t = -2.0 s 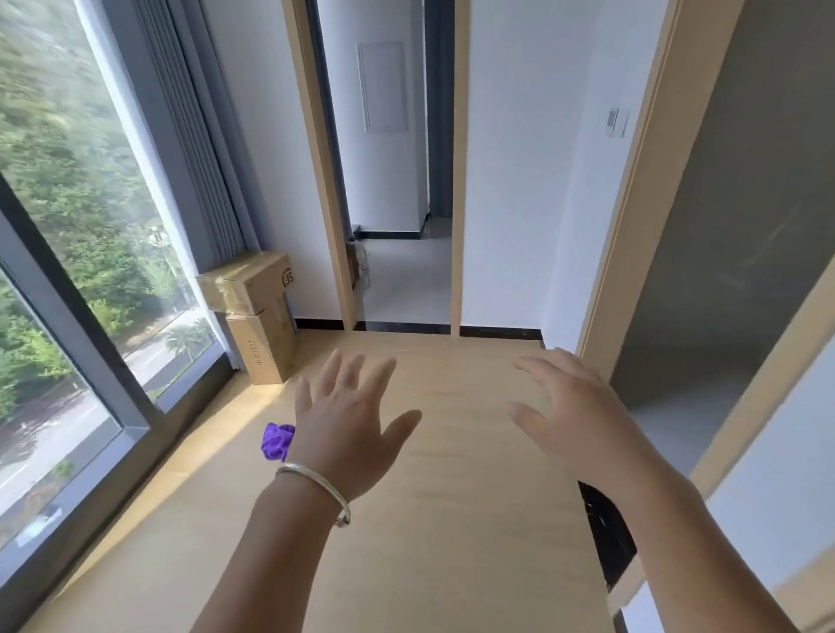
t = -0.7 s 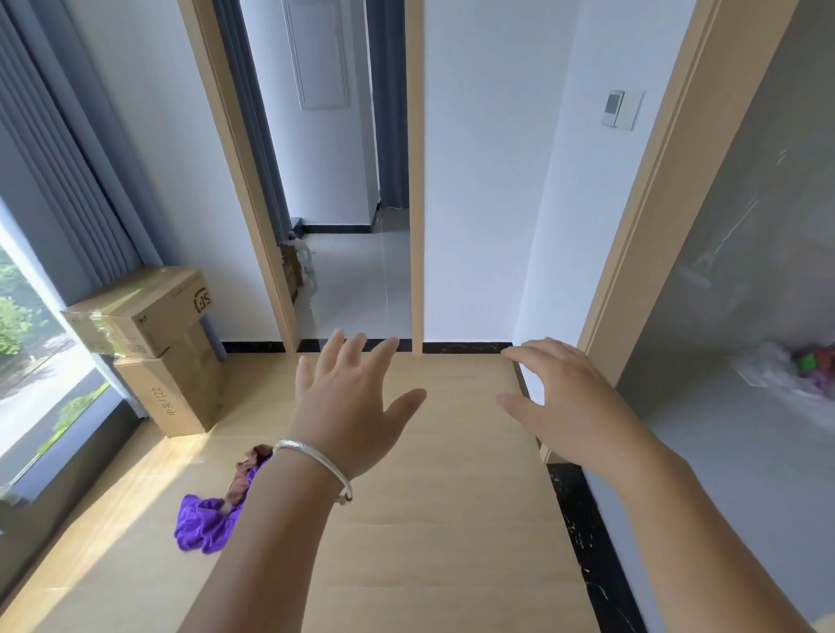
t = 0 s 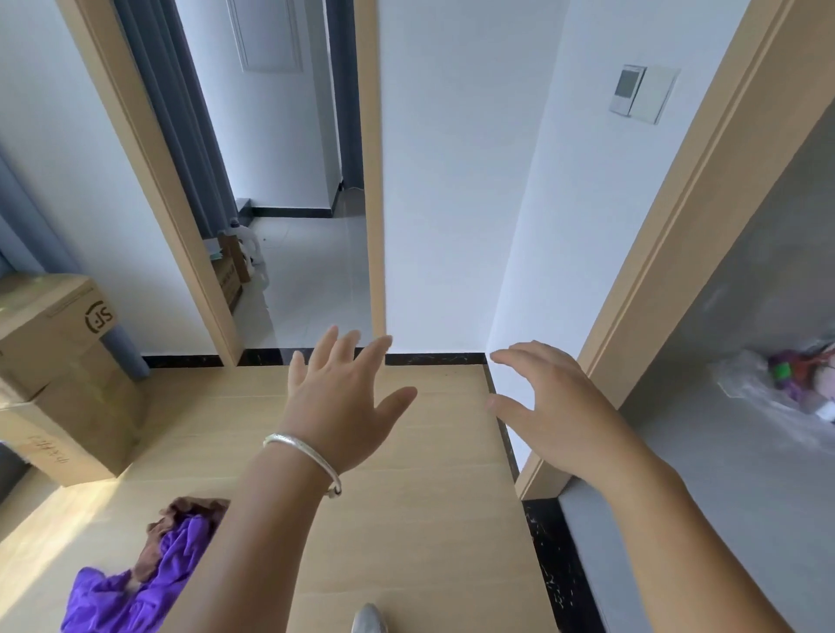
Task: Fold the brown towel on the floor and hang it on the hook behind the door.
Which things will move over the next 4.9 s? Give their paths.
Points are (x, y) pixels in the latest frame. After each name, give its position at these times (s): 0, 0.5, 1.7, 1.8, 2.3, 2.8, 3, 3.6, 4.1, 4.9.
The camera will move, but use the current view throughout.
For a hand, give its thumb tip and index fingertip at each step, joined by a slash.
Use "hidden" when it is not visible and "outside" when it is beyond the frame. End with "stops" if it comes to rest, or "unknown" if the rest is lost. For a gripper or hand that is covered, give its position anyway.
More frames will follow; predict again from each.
brown towel: (167, 529) (167, 529) (167, 529) (167, 529) (167, 529) (167, 529) (167, 529) (167, 529) (183, 520) (180, 553)
left hand: (413, 379)/(388, 327) (356, 252)/(340, 227) (186, 220)/(148, 212) (158, 227)/(119, 222) (54, 302)/(2, 316) (125, 384)/(95, 411) (160, 408)/(137, 433) (240, 495)/(226, 511) (253, 530)/(230, 548) (212, 577)/(195, 585)
right hand: (491, 389)/(489, 346) (414, 260)/(414, 237) (228, 204)/(210, 196) (198, 207)/(179, 200) (93, 272)/(49, 266) (124, 356)/(84, 374) (143, 385)/(110, 409) (207, 468)/(198, 490) (220, 497)/(221, 507) (130, 543)/(137, 540)

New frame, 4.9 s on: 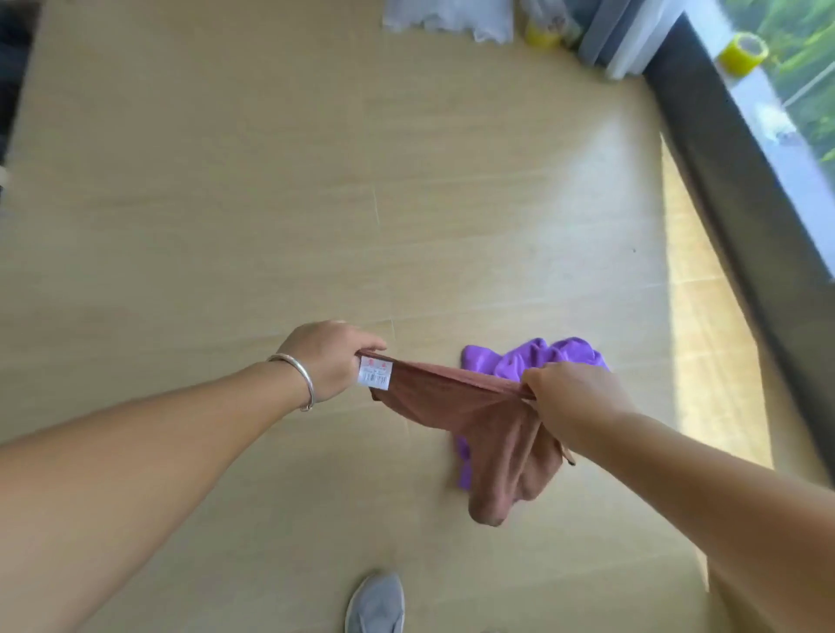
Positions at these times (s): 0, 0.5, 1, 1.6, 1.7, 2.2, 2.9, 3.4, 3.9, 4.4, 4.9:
brown towel: (493, 431) (337, 218) (335, 286) (335, 286) (335, 286) (335, 286) (312, 339) (249, 346) outside (194, 152) (283, 340)
left hand: (351, 350)/(386, 344) outside/(63, 170) (201, 507)/(247, 461) (222, 375)/(242, 347) (235, 360)/(252, 336) (286, 344)/(296, 320) (249, 428)/(264, 421) (197, 352)/(177, 349) outside (71, 235)/(112, 209) (190, 451)/(214, 446)
right hand: (539, 387)/(532, 395) (367, 134)/(368, 153) (380, 383)/(368, 355) (369, 364)/(368, 319) (362, 359)/(365, 312) (392, 358)/(383, 323) (372, 425)/(370, 424) (358, 318)/(354, 321) outside (354, 197)/(329, 196) (383, 439)/(371, 432)

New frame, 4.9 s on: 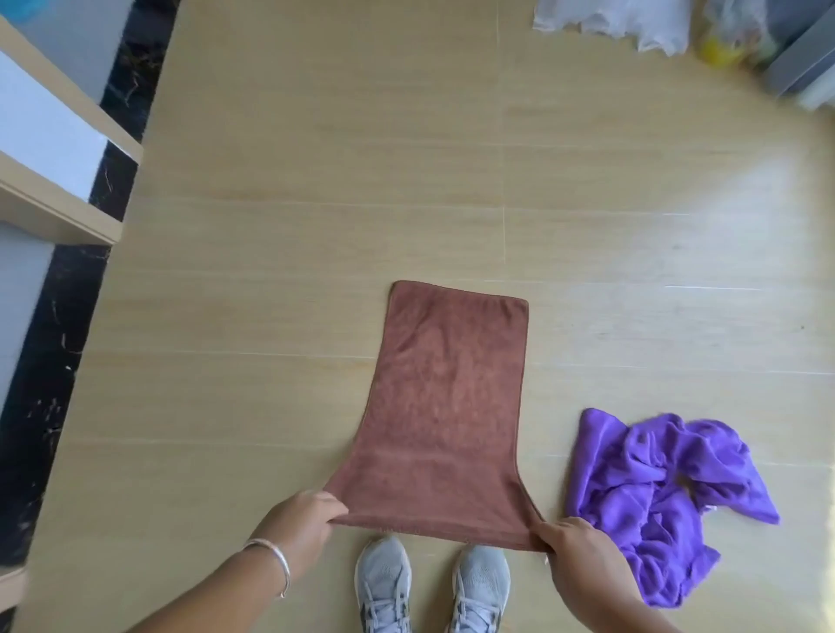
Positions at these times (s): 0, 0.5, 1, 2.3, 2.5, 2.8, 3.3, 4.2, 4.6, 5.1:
brown towel: (446, 418) (452, 408) (451, 403) (456, 400) (458, 347) outside hidden hidden hidden hidden
left hand: (333, 515)/(353, 509) (377, 349)/(380, 344) (395, 466)/(399, 434) (389, 376)/(386, 353) (336, 307)/(302, 313) outside unknown
right hand: (547, 554)/(529, 537) (538, 377)/(539, 371) (498, 475)/(490, 446) (594, 385)/(575, 369) (686, 321)/(638, 308) unknown

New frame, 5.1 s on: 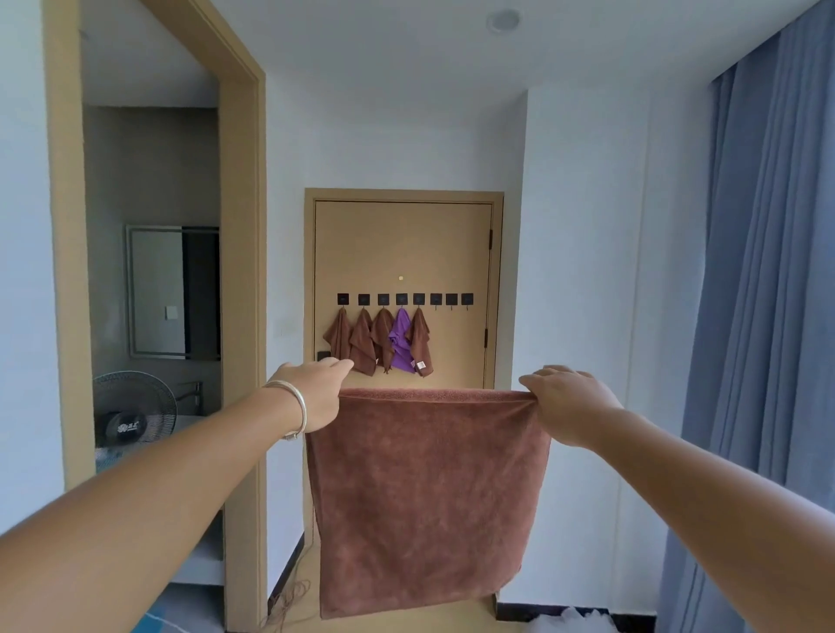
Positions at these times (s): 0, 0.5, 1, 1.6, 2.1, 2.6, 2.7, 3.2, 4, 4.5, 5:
brown towel: (425, 496) (418, 467) (443, 408) (428, 386) (408, 367) (424, 353) (428, 350) (438, 346) (429, 332) stops
left hand: (317, 389)/(347, 367) (330, 380)/(354, 367) (376, 343)/(391, 337) (377, 335)/(390, 328) (370, 327)/(384, 320) (391, 319)/(401, 317) (397, 317)/(406, 317) (406, 320)/(418, 321) (417, 309)/(413, 314) (420, 308)/(430, 302) (431, 315)/(430, 318)
right hand: (550, 394)/(528, 397) (511, 382)/(494, 386) (512, 348)/(502, 353) (481, 338)/(473, 343) (457, 329)/(453, 335) (463, 322)/(459, 327) (466, 318)/(462, 324) (470, 319)/(461, 320) (443, 312)/(446, 312) (448, 308)/(439, 304) (439, 319)/(436, 312)

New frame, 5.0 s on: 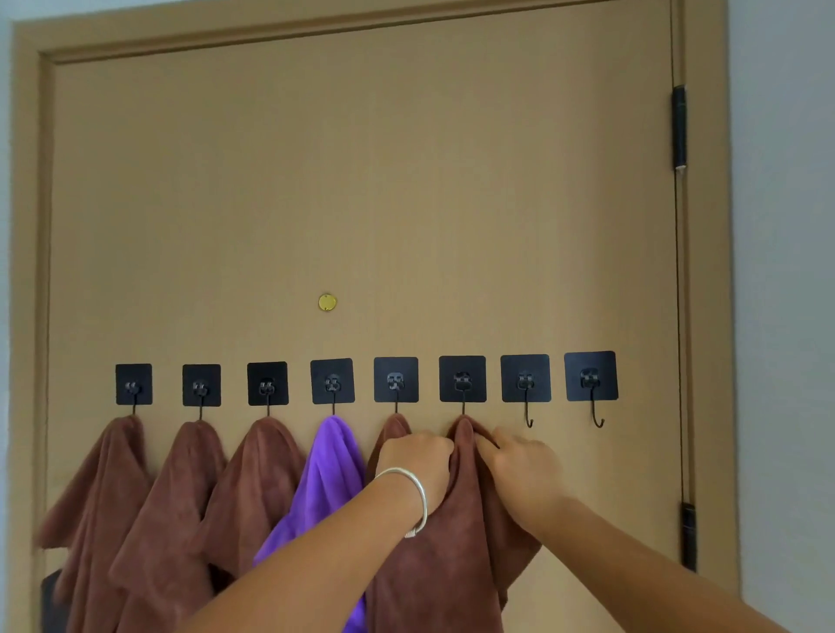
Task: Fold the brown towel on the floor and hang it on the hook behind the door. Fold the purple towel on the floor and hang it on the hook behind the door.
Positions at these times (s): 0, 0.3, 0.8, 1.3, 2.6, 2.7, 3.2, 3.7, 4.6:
brown towel: (459, 535) (468, 560) (497, 568) (458, 561) hidden hidden hidden hidden hidden
left hand: (448, 450)/(446, 459) (467, 486)/(447, 471) (458, 529)/(443, 516) (463, 440)/(469, 430) unknown
right hand: (483, 461)/(470, 426) (481, 472)/(470, 442) (498, 487)/(483, 460) (555, 472)/(545, 453) unknown

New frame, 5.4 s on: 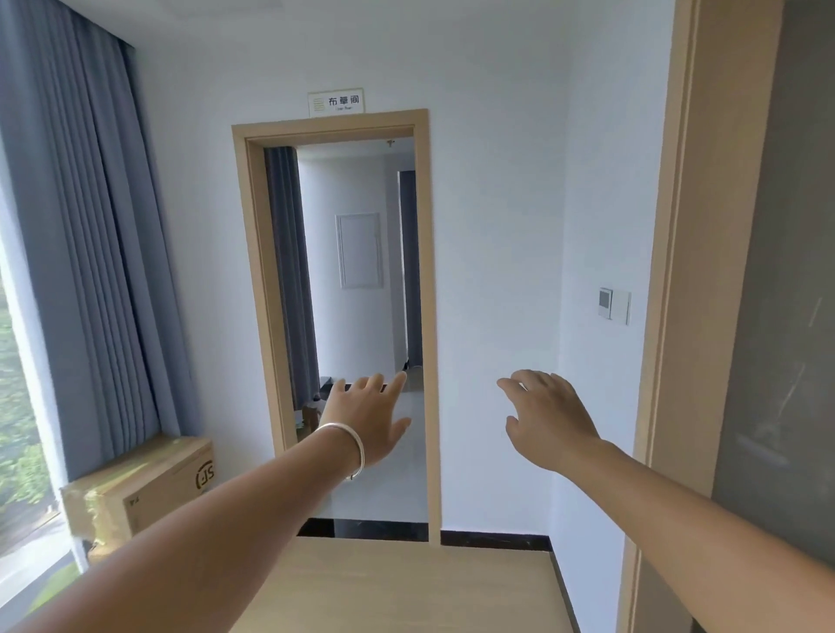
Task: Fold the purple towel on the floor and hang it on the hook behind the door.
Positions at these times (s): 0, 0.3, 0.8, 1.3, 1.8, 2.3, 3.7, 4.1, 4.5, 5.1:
left hand: (410, 414)/(402, 367) (442, 397)/(433, 358) (440, 344)/(435, 319) (412, 332)/(407, 312) (350, 334)/(342, 317) (276, 364)/(260, 349) (211, 615)/outside outside outside outside
right hand: (513, 410)/(500, 377) (533, 395)/(520, 367) (500, 339)/(494, 319) (455, 325)/(452, 311) (390, 324)/(383, 312) (309, 353)/(296, 342) (190, 579)/(165, 600) outside outside outside

